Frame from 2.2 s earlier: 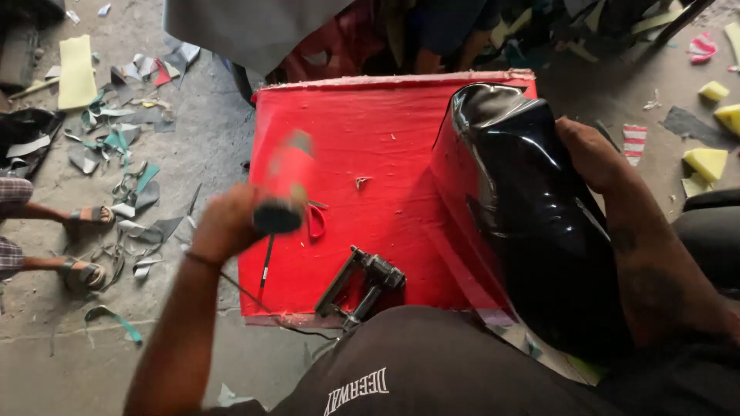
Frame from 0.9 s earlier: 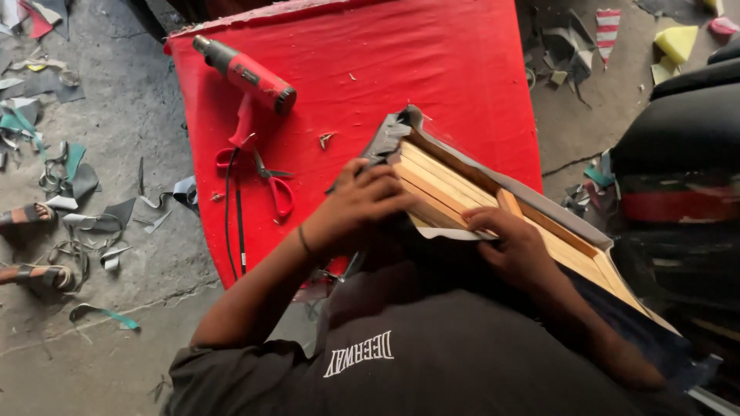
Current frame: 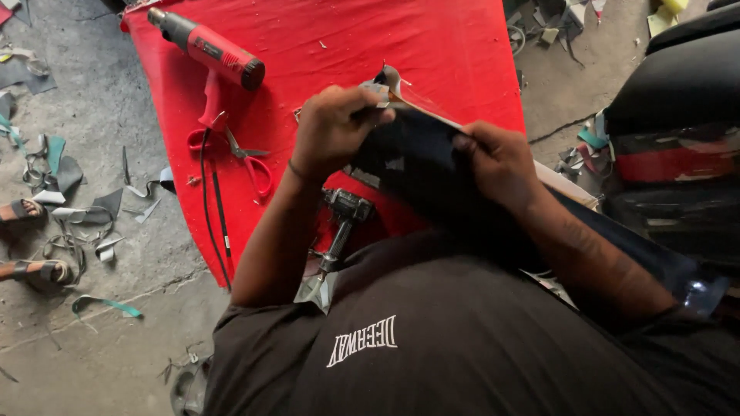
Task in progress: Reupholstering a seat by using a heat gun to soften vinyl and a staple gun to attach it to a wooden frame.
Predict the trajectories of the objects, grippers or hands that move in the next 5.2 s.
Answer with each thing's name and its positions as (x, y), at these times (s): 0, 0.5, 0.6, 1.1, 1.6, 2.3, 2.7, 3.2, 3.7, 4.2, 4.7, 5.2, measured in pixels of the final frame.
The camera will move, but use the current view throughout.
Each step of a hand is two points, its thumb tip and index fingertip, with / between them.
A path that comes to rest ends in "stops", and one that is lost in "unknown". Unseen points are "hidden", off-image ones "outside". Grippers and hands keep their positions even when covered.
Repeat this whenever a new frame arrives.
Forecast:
wooden seat with black vinyl cover: (509, 202) (507, 199) (506, 196) (513, 194) (517, 187) (546, 147) (540, 148) (523, 144) (530, 134) (534, 132) (527, 129) (527, 131)
black pneumatic staple gun: (342, 220) (342, 220) (342, 220) (342, 220) (342, 220) (342, 220) (342, 220) (342, 220) (344, 208) (344, 232) (381, 196) (396, 210)
left hand: (393, 115)/(384, 106) (400, 84)/(389, 96) (399, 81)/(384, 96) (412, 66)/(387, 79) (409, 68)/(383, 70) (400, 139)/(389, 158) (403, 134)/(390, 148) (374, 123)/(374, 129) (358, 201)/(322, 194) (361, 248)/(352, 246) (388, 226)/(377, 230) (409, 240)/(394, 242)
right hand: (459, 137)/(453, 146) (442, 108)/(466, 131) (441, 104)/(462, 132) (448, 114)/(456, 138) (439, 101)/(464, 129) (441, 154)/(459, 171) (414, 172)/(438, 161) (398, 150)/(424, 165) (398, 164)/(415, 170) (397, 164)/(413, 167) (395, 160)/(406, 167) (397, 158)/(405, 167)

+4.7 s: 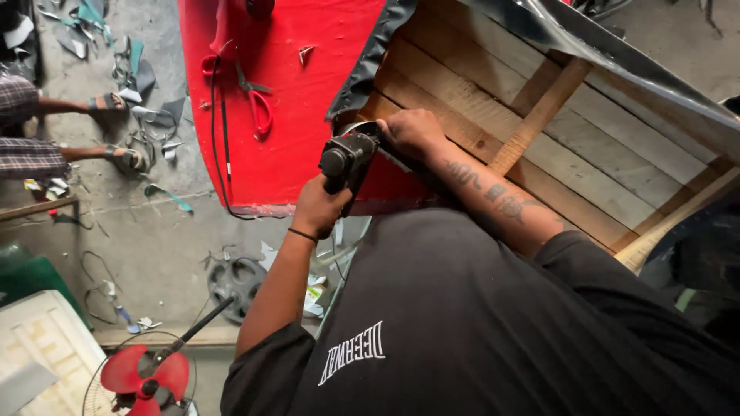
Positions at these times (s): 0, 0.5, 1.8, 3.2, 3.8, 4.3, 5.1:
wooden seat with black vinyl cover: (538, 116) (539, 117) (530, 146) (514, 154) (517, 150) (522, 146) (518, 151)
black pneumatic staple gun: (349, 159) (364, 177) (301, 164) (316, 164) (353, 192) (365, 191) (378, 217)
left hand: (349, 192)/(340, 193) (365, 211)/(354, 209) (441, 152)/(434, 152) (337, 186)/(306, 163) (350, 212)/(338, 209) (362, 212)/(346, 211) (369, 242)/(358, 237)
right hand: (378, 125)/(394, 133) (378, 122)/(393, 133) (462, 165)/(466, 165) (396, 159)/(414, 165) (395, 158)/(412, 162) (400, 156)/(412, 160) (414, 137)/(423, 147)

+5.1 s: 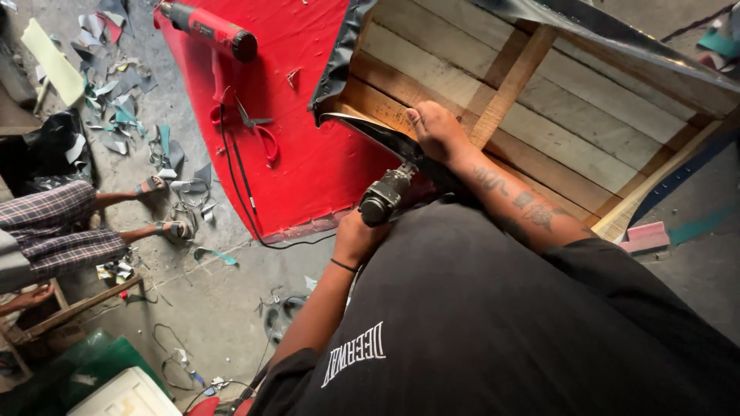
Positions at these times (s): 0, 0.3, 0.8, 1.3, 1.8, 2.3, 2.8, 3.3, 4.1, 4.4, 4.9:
wooden seat with black vinyl cover: (511, 92) (512, 90) (507, 90) (477, 108) (424, 173) (372, 150) (395, 131) (407, 140) (406, 133) (412, 141) (406, 149)
black pneumatic staple gun: (386, 194) (392, 188) (305, 183) (254, 190) stops
left hand: (387, 225)/(375, 222) (395, 214)/(381, 214) (324, 196)/(300, 182) (334, 165)/(303, 131) (291, 92)/(299, 72) (241, 54)/(280, 49) (290, 66)/(294, 64) (284, 39)/(300, 64) (289, 31)/(287, 71) (305, 71)/(304, 74) (304, 57)/(313, 57)
right hand: (403, 111)/(416, 121) (406, 109)/(419, 120) (404, 167)/(397, 130) (410, 186)/(400, 140) (432, 155)/(410, 101) (298, 109)/(268, 36) (290, 36)/(285, 22) (290, 13)/outside (311, 33)/(325, 61) (318, 43)/(331, 65) (310, 66)/(343, 73)

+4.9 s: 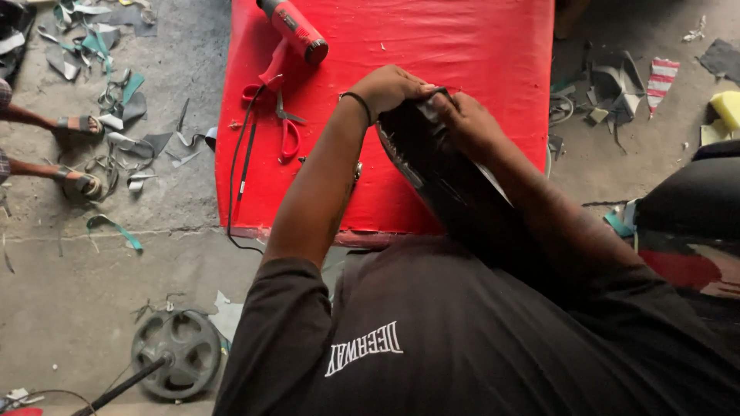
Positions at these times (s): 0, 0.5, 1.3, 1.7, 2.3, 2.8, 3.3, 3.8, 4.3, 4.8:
wooden seat with black vinyl cover: (474, 196) (483, 190) (481, 203) (485, 201) (479, 222) (487, 246) (492, 249) (497, 248) (499, 247) (503, 245)
black pneumatic staple gun: (356, 172) (356, 172) (356, 172) (356, 172) (263, 184) (311, 209) (328, 212) (328, 220) (326, 218) (319, 236)
left hand: (434, 90)/(436, 94) (419, 98)/(423, 97) (369, 90)/(380, 61) (348, 217)/(322, 185) (287, 241)/(281, 232) (298, 252)/(298, 238) (314, 250)/(302, 241) (312, 258)/(295, 248) (316, 252)/(299, 255) (315, 268)/(297, 273)
right hand: (434, 99)/(440, 118) (447, 101)/(444, 123) (436, 109)/(435, 125) (412, 143)/(420, 158) (359, 204)/(371, 218) (349, 220)/(364, 231) (354, 218)/(365, 229) (356, 219)/(367, 229) (357, 217)/(368, 229) (357, 211)/(369, 223)

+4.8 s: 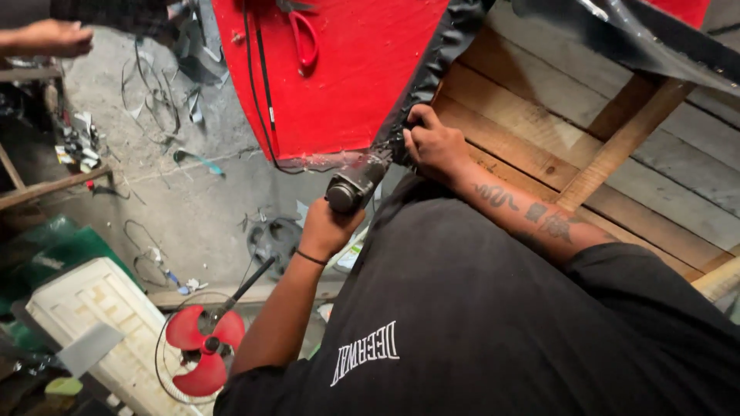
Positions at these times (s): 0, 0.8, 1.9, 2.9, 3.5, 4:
wooden seat with black vinyl cover: (619, 150) (642, 134) (697, 99) (721, 86) stops
black pneumatic staple gun: (355, 185) (341, 190) (342, 100) (342, 100) (375, 146) (425, 137)
left hand: (363, 209)/(346, 215) (356, 201)/(353, 210) (484, 95)/(477, 87) (377, 129)/(332, 124) (390, 180)/(393, 177) (424, 173)/(412, 174)
right hand: (402, 132)/(420, 143) (418, 133)/(432, 137) (481, 118)/(483, 105) (474, 88)/(492, 93) (463, 89)/(484, 95) (464, 84)/(484, 91)

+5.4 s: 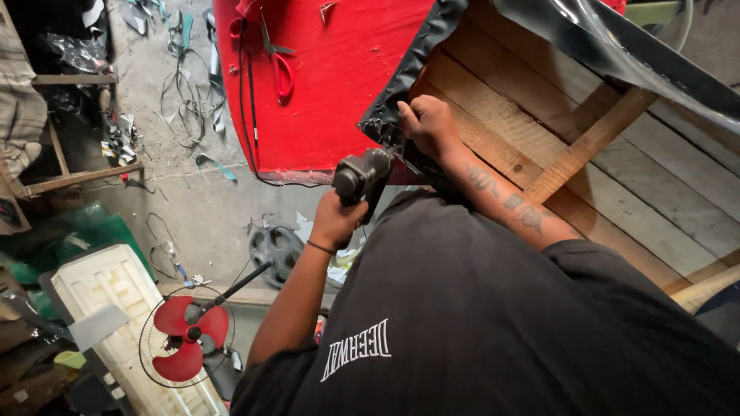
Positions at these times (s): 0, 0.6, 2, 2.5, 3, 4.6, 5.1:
wooden seat with black vinyl cover: (584, 144) (584, 146) (579, 148) (545, 161) (481, 105) (459, 0) (444, 19)
black pneumatic staple gun: (363, 177) (370, 185) (323, 107) (320, 116) stops
left hand: (365, 205)/(358, 212) (375, 213)/(366, 211) (343, 118)/(316, 97) (373, 110)/(376, 82) outside outside (300, 50)/outside
right hand: (398, 104)/(412, 121) (402, 102)/(416, 120) (423, 95)/(425, 101) outside/(716, 330) (673, 387)/(667, 314) (588, 19)/(583, 80) (518, 66)/(517, 109)

